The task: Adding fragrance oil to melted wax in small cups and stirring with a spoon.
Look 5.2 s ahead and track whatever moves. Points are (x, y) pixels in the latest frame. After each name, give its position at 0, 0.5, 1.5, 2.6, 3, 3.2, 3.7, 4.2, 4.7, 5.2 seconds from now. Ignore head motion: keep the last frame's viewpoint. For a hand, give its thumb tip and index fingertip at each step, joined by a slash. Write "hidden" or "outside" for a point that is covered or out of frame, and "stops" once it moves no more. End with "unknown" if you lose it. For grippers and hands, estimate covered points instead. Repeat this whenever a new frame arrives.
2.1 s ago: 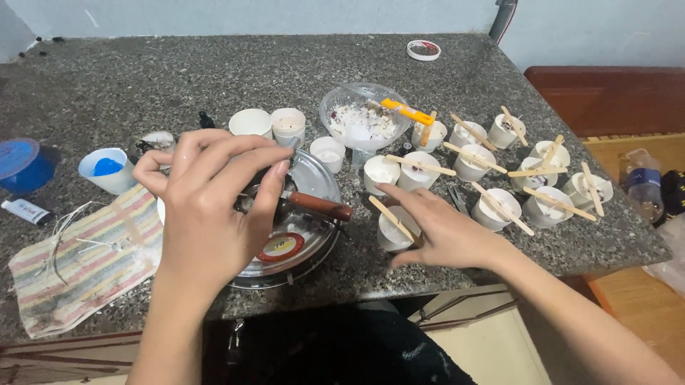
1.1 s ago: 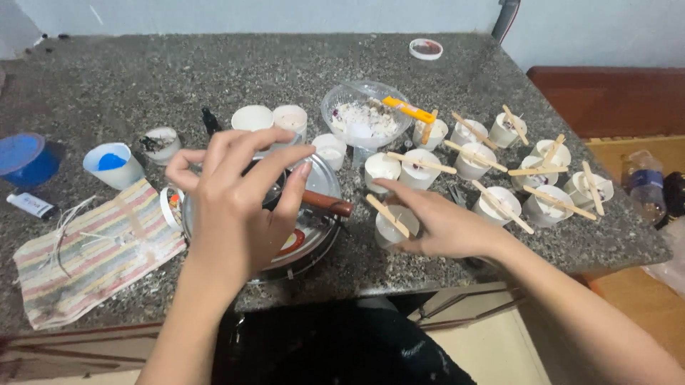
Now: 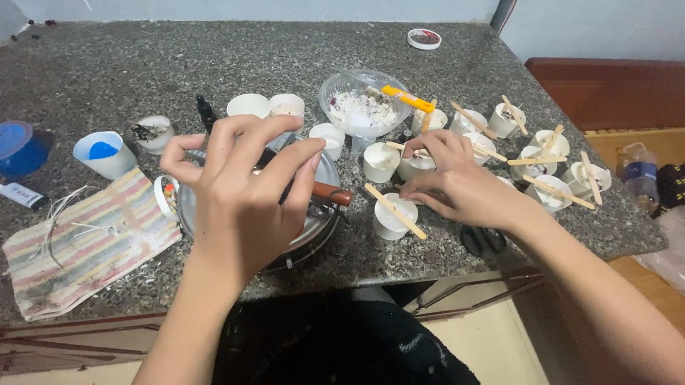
right hand: (407, 203)/(408, 200) (402, 204)/(403, 200) (410, 205)/(399, 197) (419, 193)/(391, 193) (412, 201)/(395, 192) (414, 199)/(394, 194) (406, 211)/(392, 167) (383, 239)/(375, 165) (397, 248)/(380, 168) (391, 244)/(385, 165)

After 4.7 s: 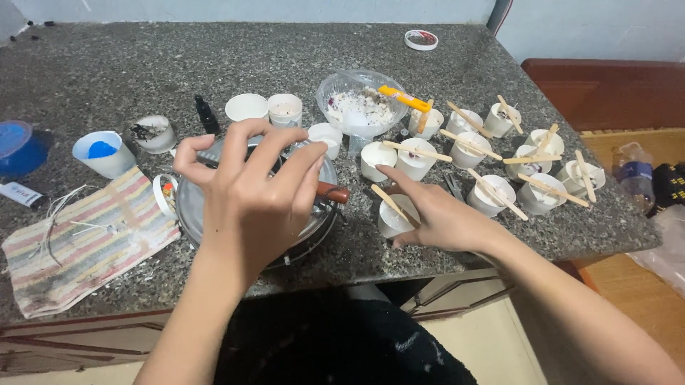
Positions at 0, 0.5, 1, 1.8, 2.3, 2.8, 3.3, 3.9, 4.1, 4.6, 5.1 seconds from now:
wooden popsicle stick: (394, 205) (395, 202) (403, 209) (398, 213) (397, 208) (394, 209) (394, 216) (405, 217) stops
left hand: (301, 152)/(319, 156) (303, 150)/(315, 155) (306, 149)/(317, 154) (316, 148)/(312, 156) (316, 150)/(317, 156) (305, 142)/(280, 148) (232, 111)/(233, 121) (215, 132)/(211, 128) (212, 133)/(207, 132) (397, 205)/(399, 193) (453, 251)/(424, 198)
right hand: (395, 245)/(378, 166) (390, 241)/(383, 163) (383, 236)/(388, 163) (412, 227)/(376, 193) (402, 238)/(380, 187) (408, 238)/(381, 183) (416, 247)/(380, 184) (431, 215)/(391, 166) (445, 160)/(425, 131) (433, 160)/(434, 149) (421, 161)/(427, 155)

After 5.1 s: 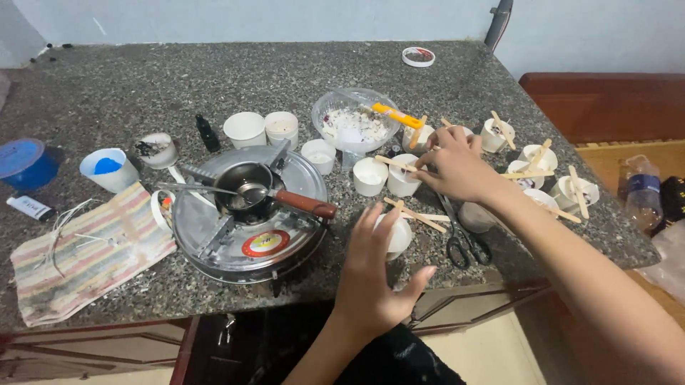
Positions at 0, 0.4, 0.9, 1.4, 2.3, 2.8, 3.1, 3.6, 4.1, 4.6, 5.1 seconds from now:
wooden popsicle stick: (397, 164) (399, 165) (409, 131) (394, 198) (381, 208) stops
left hand: (431, 266)/(402, 215) (412, 265)/(377, 210) (412, 256)/(373, 195) (407, 256)/(369, 197) (402, 255)/(368, 197) (401, 256)/(369, 197) (401, 255)/(369, 198) (400, 257)/(369, 197) (404, 257)/(369, 196) (409, 261)/(365, 195) (403, 260)/(363, 193)
right hand: (410, 177)/(417, 171) (413, 173)/(414, 171) (428, 151)/(428, 146) (421, 211)/(407, 195) (424, 201)/(400, 194) (410, 211)/(394, 195) (407, 213)/(392, 195) (406, 209)/(398, 202) (405, 211)/(395, 205) (412, 209)/(396, 199) (419, 210)/(404, 201)

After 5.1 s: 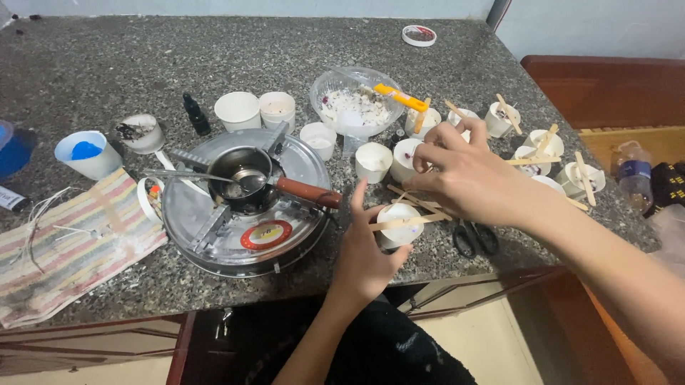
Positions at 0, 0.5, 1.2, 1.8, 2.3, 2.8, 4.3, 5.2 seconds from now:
wooden popsicle stick: (396, 201) (397, 200) (404, 200) (409, 202) (412, 205) (419, 206) (415, 208) (428, 204)
left hand: (409, 249)/(368, 179) (417, 250)/(367, 180) (417, 250)/(366, 175) (413, 248)/(371, 178) (416, 248)/(368, 180) (422, 249)/(371, 172) (405, 250)/(384, 179) (411, 244)/(380, 176)
right hand: (426, 198)/(410, 188) (423, 198)/(406, 184) (427, 196)/(405, 186) (432, 209)/(421, 192) (438, 205)/(438, 202) (448, 208)/(445, 203) (449, 209)/(440, 209) (460, 212)/(450, 208)

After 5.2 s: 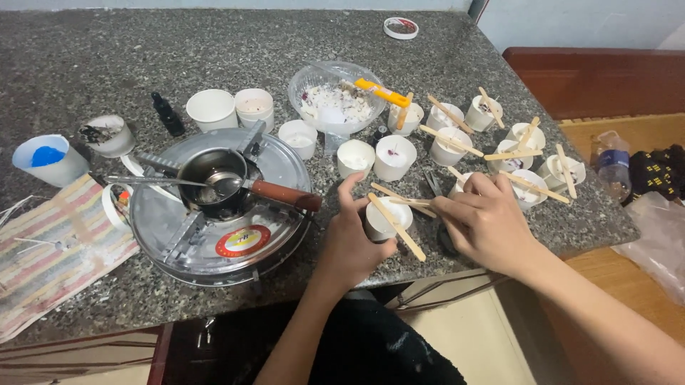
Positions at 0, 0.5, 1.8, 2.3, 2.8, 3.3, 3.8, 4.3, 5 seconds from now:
wooden popsicle stick: (397, 227) (396, 225) (394, 225) (394, 224) (393, 224) (393, 223) (393, 225) (383, 220) (383, 220)

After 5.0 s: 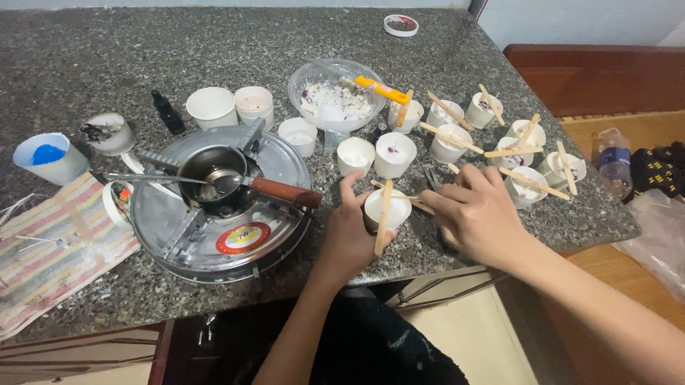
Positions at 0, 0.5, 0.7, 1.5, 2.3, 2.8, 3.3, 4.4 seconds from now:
right hand: (435, 204)/(427, 198) (440, 209)/(424, 202) (450, 209)/(433, 204) (447, 210)/(432, 202) (439, 212)/(430, 205) (435, 206)/(423, 204) (441, 210)/(424, 200) (443, 214)/(425, 207)

